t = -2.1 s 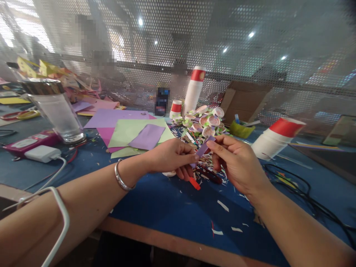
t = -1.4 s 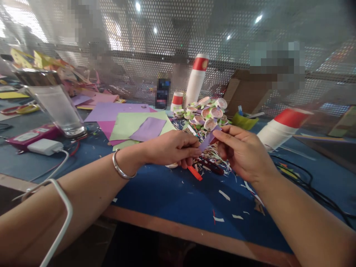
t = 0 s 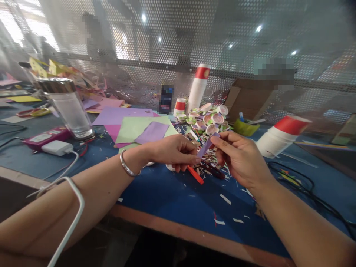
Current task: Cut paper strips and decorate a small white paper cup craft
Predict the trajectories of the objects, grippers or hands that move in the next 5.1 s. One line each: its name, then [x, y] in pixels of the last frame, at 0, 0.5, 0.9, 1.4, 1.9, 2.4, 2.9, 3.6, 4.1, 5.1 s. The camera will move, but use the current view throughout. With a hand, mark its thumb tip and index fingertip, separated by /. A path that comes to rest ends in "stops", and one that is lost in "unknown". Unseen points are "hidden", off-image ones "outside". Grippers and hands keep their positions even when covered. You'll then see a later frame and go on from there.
purple paper strips: [206, 148] [196, 155] [190, 143] [184, 133] [188, 140] [194, 141] [199, 149] [202, 154] [196, 148] [197, 143]
dark red-handled scissors: [213, 170] [213, 170] [213, 170] [209, 162] [210, 154] [205, 149] [208, 149] [209, 149] [213, 149] [211, 148]
left hand: [202, 164]/[189, 166] [202, 155]/[200, 153] [193, 139]/[189, 139] [188, 130]/[183, 131] [192, 136]/[190, 136] [195, 135]/[192, 135] [201, 145]/[195, 145] [205, 150]/[197, 147] [201, 145]/[195, 144] [196, 147]/[193, 146]
right hand: [210, 137]/[212, 142] [200, 143]/[203, 148] [224, 130]/[226, 137] [200, 167]/[206, 166] [206, 150]/[211, 155] [202, 139]/[203, 149] [206, 138]/[208, 149] [205, 138]/[210, 150] [209, 136]/[212, 147] [207, 142]/[208, 150]

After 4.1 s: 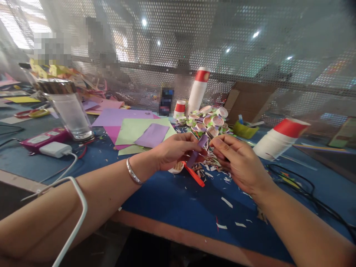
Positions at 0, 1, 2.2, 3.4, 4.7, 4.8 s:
dark red-handled scissors: [215, 151] [212, 150] [216, 141] [211, 152] [214, 137] [216, 139]
left hand: [202, 148]/[196, 146] [197, 149]/[195, 148] [209, 151]/[204, 153] [202, 147]/[201, 148] [208, 147]/[204, 149] [210, 151]/[206, 152]
right hand: [211, 139]/[213, 149] [209, 144]/[210, 152] [205, 147]/[208, 150] [206, 147]/[209, 161] [212, 141]/[212, 149] [207, 145]/[210, 148]

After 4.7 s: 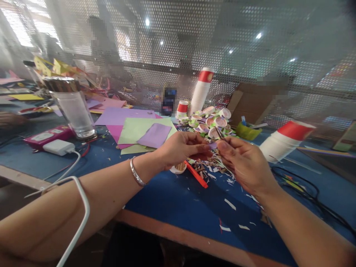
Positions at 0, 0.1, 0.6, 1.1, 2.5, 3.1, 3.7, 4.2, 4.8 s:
purple paper strips: [207, 149] [204, 153] [205, 146] [205, 144] [206, 160] [200, 131] [192, 130] [195, 136] [196, 138]
dark red-handled scissors: [221, 138] [223, 140] [222, 144] [218, 147] [226, 139] [217, 142] [215, 145] [213, 147] [216, 145]
left hand: [212, 148]/[208, 149] [215, 152]/[210, 153] [209, 147]/[207, 148] [211, 145]/[207, 144] [221, 168]/[210, 168] [215, 138]/[210, 140] [208, 132]/[201, 135] [211, 134]/[201, 139] [213, 134]/[207, 139]
right hand: [217, 142]/[216, 150] [211, 146]/[214, 149] [223, 137]/[217, 152] [211, 145]/[219, 160] [214, 142]/[217, 149] [210, 146]/[206, 152] [218, 141]/[213, 155] [215, 144]/[217, 161] [216, 142]/[219, 161]

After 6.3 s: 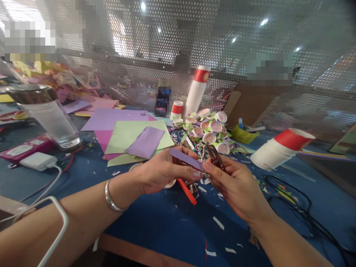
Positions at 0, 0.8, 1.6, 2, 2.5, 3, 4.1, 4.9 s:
purple paper strips: [186, 159] [182, 154] [184, 157] [183, 157] [186, 160] [194, 166] [196, 163] [187, 180]
dark red-handled scissors: [215, 157] [204, 166] [207, 169] [208, 166] [217, 163] [210, 169] [208, 167] [215, 163]
left hand: [205, 175]/[198, 159] [198, 158]/[194, 160] [201, 160]/[194, 163] [202, 161]/[192, 161] [203, 164]/[194, 165] [199, 172]/[192, 175] [203, 164]/[193, 167] [212, 172]/[201, 175]
right hand: [203, 162]/[205, 170] [204, 159]/[209, 180] [204, 162]/[211, 184] [210, 158]/[205, 171] [201, 164]/[204, 171] [198, 168]/[199, 174] [209, 159]/[207, 178] [201, 164]/[203, 169]

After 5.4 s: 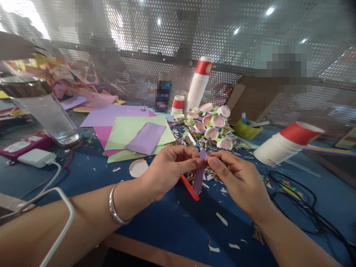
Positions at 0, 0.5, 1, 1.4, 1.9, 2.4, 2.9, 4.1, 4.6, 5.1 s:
purple paper strips: [199, 173] [204, 175] [206, 177] [208, 178] [196, 173] [192, 172] [195, 169] [203, 175] [196, 210] [182, 205]
dark red-handled scissors: [214, 164] hidden hidden hidden [211, 166] hidden hidden [217, 172] [219, 176] [210, 182]
left hand: [213, 158]/[202, 163] [214, 160]/[203, 164] [214, 163]/[204, 165] [213, 164]/[204, 165] [205, 161]/[196, 163] [210, 168]/[195, 165] [209, 169]/[196, 166] [202, 188]/[200, 186] [191, 217]/[201, 235] [183, 163]/[198, 170]
right hand: [209, 158]/[206, 169] [209, 159]/[207, 170] [207, 160]/[210, 175] [208, 160]/[209, 175] [210, 156]/[218, 177] [206, 160]/[215, 179] [208, 160]/[216, 181] [201, 172]/[217, 179] [204, 176]/[217, 177] [193, 182]/[203, 183]

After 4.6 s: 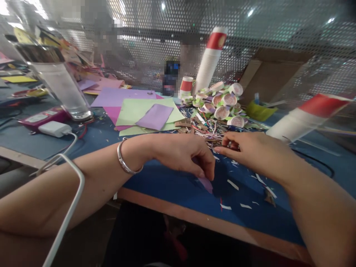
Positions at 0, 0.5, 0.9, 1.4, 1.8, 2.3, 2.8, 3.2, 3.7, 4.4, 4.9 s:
purple paper strips: [205, 182] [191, 178] stops
dark red-handled scissors: [231, 147] [222, 149] [217, 150] [217, 150] [217, 150] hidden hidden hidden hidden hidden hidden
orange marker pen: [201, 157] [201, 157] [197, 147] [210, 137] [238, 125] [214, 145] [209, 151] [207, 151] stops
left hand: [204, 175]/[215, 187] [196, 125]/[212, 131] [186, 142]/[195, 144] [197, 145]/[200, 142] [210, 131]/[205, 133] [207, 211]/[217, 196] [203, 194]/[211, 188] [202, 193]/[214, 187] [199, 193]/[214, 190] [200, 192]/[215, 189] [201, 191]/[216, 187]
right hand: [214, 149]/[228, 150] [204, 152]/[214, 153] [203, 153]/[211, 156] [212, 136]/[213, 135] [216, 127]/[221, 130] [200, 145]/[205, 149] [197, 147]/[201, 153] [193, 149]/[198, 155] stops

